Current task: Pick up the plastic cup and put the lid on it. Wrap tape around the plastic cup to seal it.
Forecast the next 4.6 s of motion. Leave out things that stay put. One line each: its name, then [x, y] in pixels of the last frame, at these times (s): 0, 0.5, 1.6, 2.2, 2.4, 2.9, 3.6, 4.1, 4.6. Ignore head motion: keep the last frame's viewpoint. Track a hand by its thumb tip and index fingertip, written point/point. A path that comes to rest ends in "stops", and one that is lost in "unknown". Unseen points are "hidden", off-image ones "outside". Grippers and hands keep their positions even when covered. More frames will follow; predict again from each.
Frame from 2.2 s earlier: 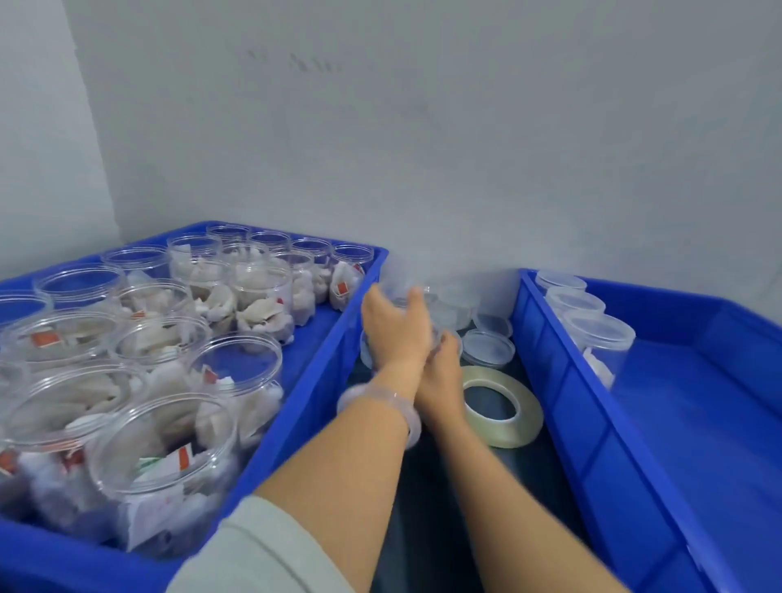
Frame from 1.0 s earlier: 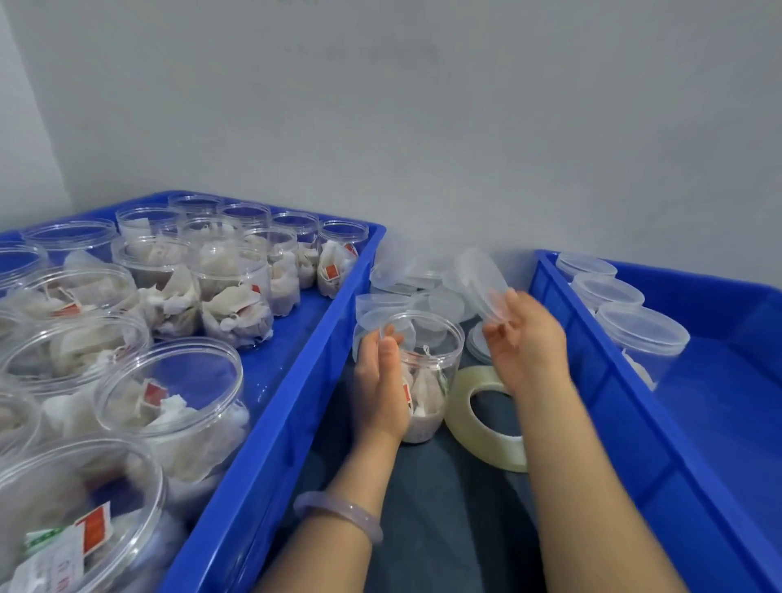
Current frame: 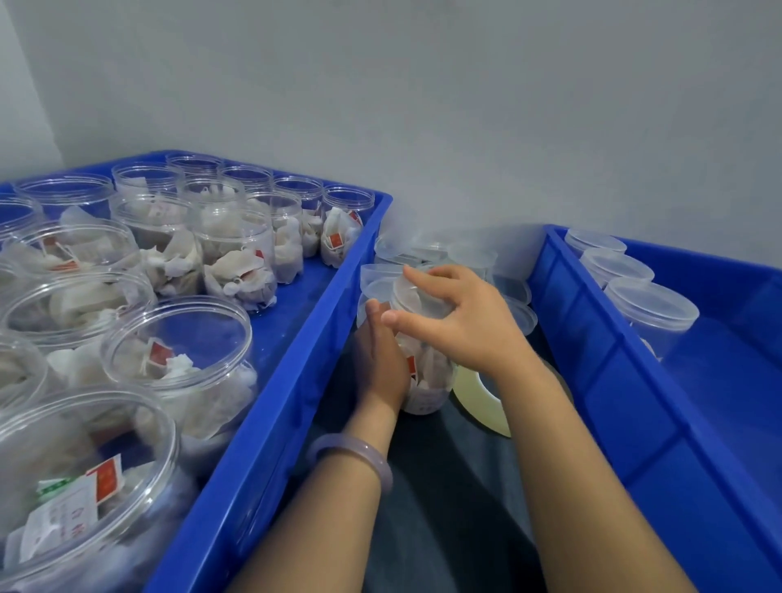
clear plastic cup of tea bags: [426, 367] [428, 379] [428, 344] [425, 333] stops
roll of yellowish clear tape: [507, 391] [507, 391] [507, 391] [506, 387] [508, 378] [518, 372] [514, 378] stops
left hand: [369, 295]/[413, 310] [384, 310]/[405, 317] [364, 299]/[403, 325] [479, 404]/[460, 344] [485, 400]/[467, 333] [483, 389]/[480, 388] [478, 390]/[480, 362] [484, 397]/[490, 376] [481, 397]/[488, 373]
right hand: [379, 312]/[396, 262] [374, 302]/[414, 269] [397, 345]/[464, 293] [476, 409]/[480, 387] [497, 412]/[483, 377] [482, 397]/[504, 355] [475, 406]/[499, 356] stops

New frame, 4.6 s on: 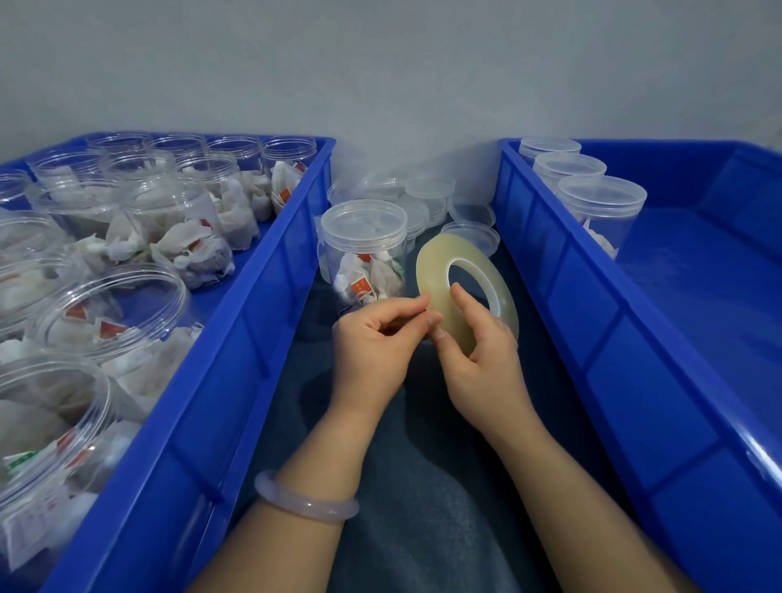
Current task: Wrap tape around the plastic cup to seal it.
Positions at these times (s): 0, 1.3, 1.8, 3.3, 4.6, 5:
clear plastic cup of tea bags: [365, 262] [365, 262] [365, 262] [375, 267] [398, 280] [409, 271]
translucent round plastic lid: [364, 220] [364, 220] [364, 220] [372, 219] [399, 207] [415, 184]
roll of yellowish clear tape: [467, 295] [472, 305] [469, 221] [447, 235] [529, 255] [505, 266]
left hand: [436, 315]/[435, 289] [418, 304]/[431, 303] [390, 254]/[366, 212] [403, 245]/[358, 217] [407, 207]/[407, 199] [389, 173]/[431, 179]
right hand: [433, 326]/[451, 277] [432, 325]/[443, 268] [434, 230]/[438, 238] [393, 242]/[412, 246] [443, 218]/[429, 190] [418, 217]/[416, 200]

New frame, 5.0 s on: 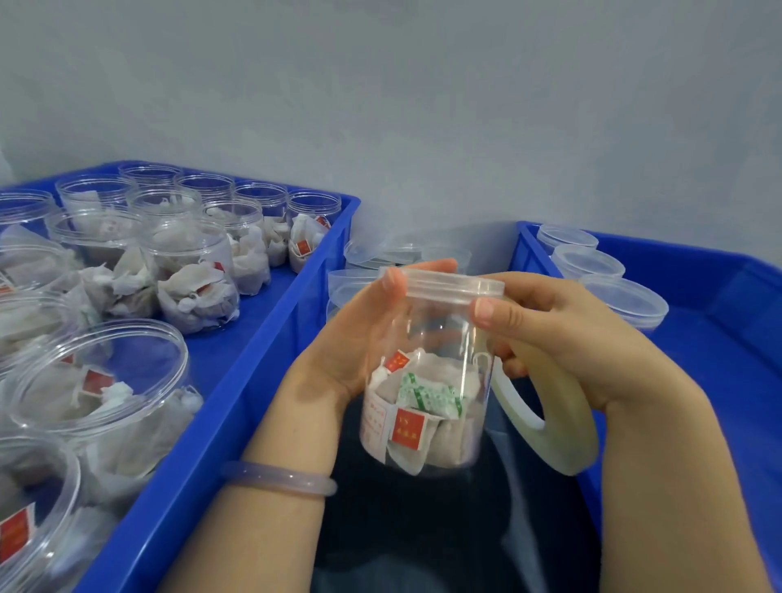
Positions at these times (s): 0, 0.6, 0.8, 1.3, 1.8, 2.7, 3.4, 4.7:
clear plastic cup of tea bags: [430, 377] [422, 343] [410, 347] [396, 350] [404, 383] [394, 371] [395, 373] [377, 366]
translucent round plastic lid: [446, 284] [427, 278] [418, 277] [417, 277] [443, 305] [418, 298] [415, 300] [396, 318]
roll of yellowish clear tape: [540, 397] [504, 382] [484, 386] [543, 382] [550, 401] [534, 399] [518, 389] [475, 396]
left hand: [428, 283]/[458, 270] [474, 268]/[411, 232] [452, 250]/[406, 238] [459, 245]/[409, 227] [470, 252]/[457, 290] [405, 220]/[403, 266] [414, 211]/[408, 265] [403, 261]/[396, 274]
right hand: [451, 330]/[444, 297] [429, 363]/[425, 279] [421, 371]/[414, 292] [448, 338]/[451, 288] [461, 361]/[435, 308] [429, 373]/[432, 320] [430, 336]/[430, 309] [388, 368]/[407, 304]

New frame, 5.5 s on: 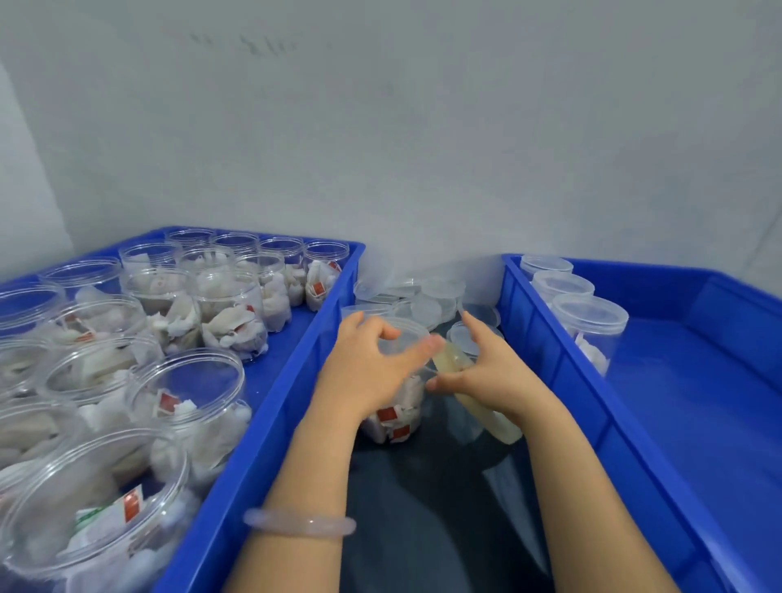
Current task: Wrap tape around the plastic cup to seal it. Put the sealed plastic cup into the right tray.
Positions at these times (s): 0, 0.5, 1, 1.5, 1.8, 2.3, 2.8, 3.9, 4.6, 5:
translucent round plastic lid: [398, 335] hidden hidden hidden [403, 351] [393, 348] [395, 350] stops
roll of yellowish clear tape: [477, 391] [479, 391] [492, 427] [488, 438] [487, 430] stops
left hand: [440, 348]/[407, 344] [441, 390]/[419, 348] [422, 354]/[416, 332] [441, 375]/[427, 347] [446, 263]/[410, 276] [350, 322]/[366, 314] [348, 326]/[368, 315] [351, 327]/[377, 319] [356, 331]/[377, 318] [357, 330]/[376, 320]
right hand: [421, 384]/[461, 307] [434, 394]/[459, 390] [438, 415]/[449, 384] [401, 438]/[442, 415] [448, 380]/[445, 333] [425, 367]/[425, 350] [433, 370]/[424, 354] [441, 380]/[437, 373] [431, 388]/[430, 381] [426, 377]/[430, 377]

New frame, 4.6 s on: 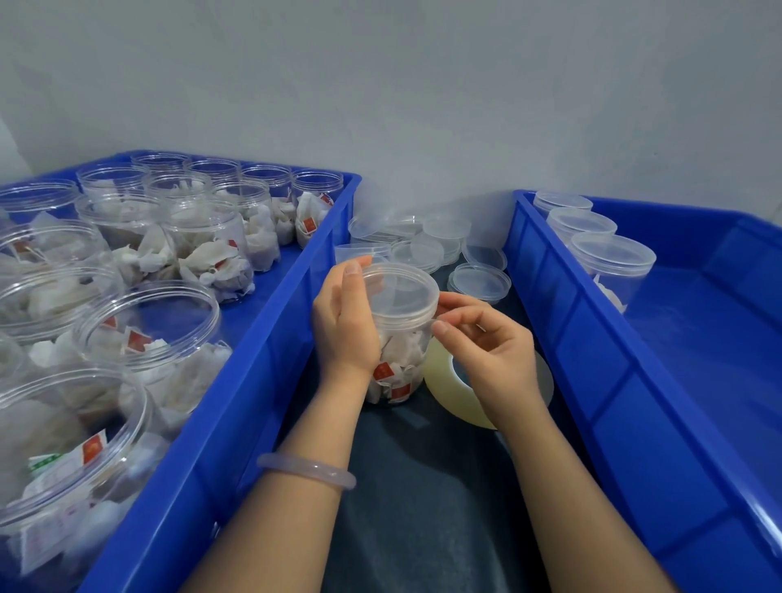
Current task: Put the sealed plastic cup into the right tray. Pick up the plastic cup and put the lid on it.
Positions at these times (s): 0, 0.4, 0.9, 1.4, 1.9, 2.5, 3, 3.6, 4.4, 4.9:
clear plastic cup of tea bags: [397, 340] [396, 340] [395, 354] [410, 380] [416, 392] [430, 396] outside [658, 331] [644, 324] [644, 324]
translucent round plastic lid: [398, 290] [399, 290] [401, 304] [414, 334] [419, 342] [431, 343] outside [654, 279] [656, 292] [656, 292]
clear plastic cup of tea bags: [211, 256] [211, 256] [211, 256] [211, 256] [211, 256] [211, 256] [211, 256] [211, 256] [239, 240] [279, 185]
left hand: [351, 266]/[375, 252] [352, 264]/[374, 254] [379, 221]/[398, 251] [383, 233]/[408, 266] [404, 274]/[428, 277] [409, 290]/[421, 282] [706, 15]/[740, 1] [638, 272]/[628, 261] [243, 268]/[219, 207] [283, 106]/[283, 110]
right hand: [434, 330]/[433, 322] [428, 319]/[433, 319] [432, 232]/[388, 261] [460, 239]/[423, 237] [423, 281]/[416, 262] [459, 305]/[450, 282] outside/[763, 27] [677, 284]/[655, 263] [222, 207]/[212, 233] [289, 154]/[357, 116]

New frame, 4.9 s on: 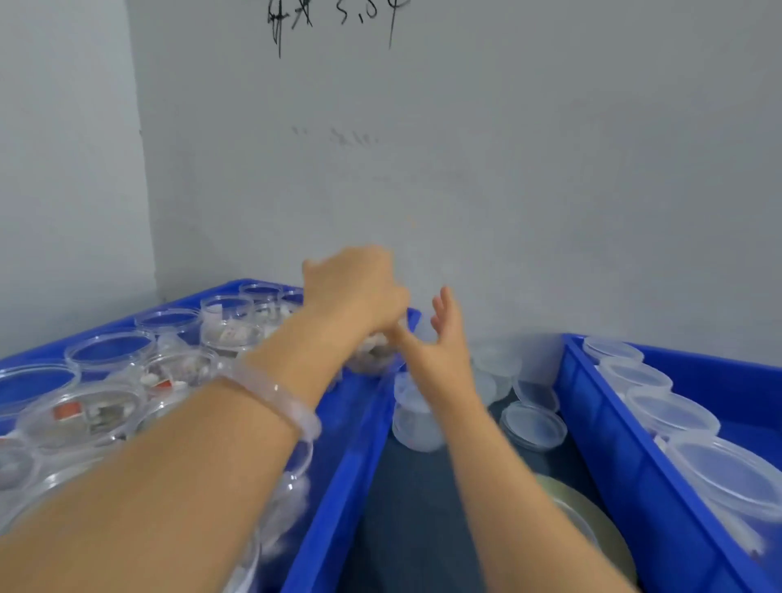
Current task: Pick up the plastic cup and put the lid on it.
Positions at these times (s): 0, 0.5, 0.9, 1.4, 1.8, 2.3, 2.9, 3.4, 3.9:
clear plastic cup of tea bags: [371, 340] [470, 457] [463, 462] [472, 465] [473, 469] [474, 479] [463, 481] [455, 480] [457, 487]
translucent round plastic lid: [413, 383] [413, 383] [424, 383] [452, 365] [464, 422] [471, 428] [460, 424] stops
left hand: [385, 285]/[385, 289] [463, 407]/[432, 375] [424, 381]/[437, 398] [471, 366]/[472, 351] [440, 389]/[441, 387] [510, 418]/[488, 402] [422, 414]/[454, 420] [403, 415]/[446, 430] [400, 418]/[437, 425]
right hand: [382, 317]/[434, 285] [421, 493]/[452, 459] [418, 504]/[470, 443] [427, 500]/[475, 446] [426, 507]/[470, 444] [425, 504]/[468, 446] [465, 441]/[489, 387] [412, 444]/[451, 389] [423, 450]/[444, 400]

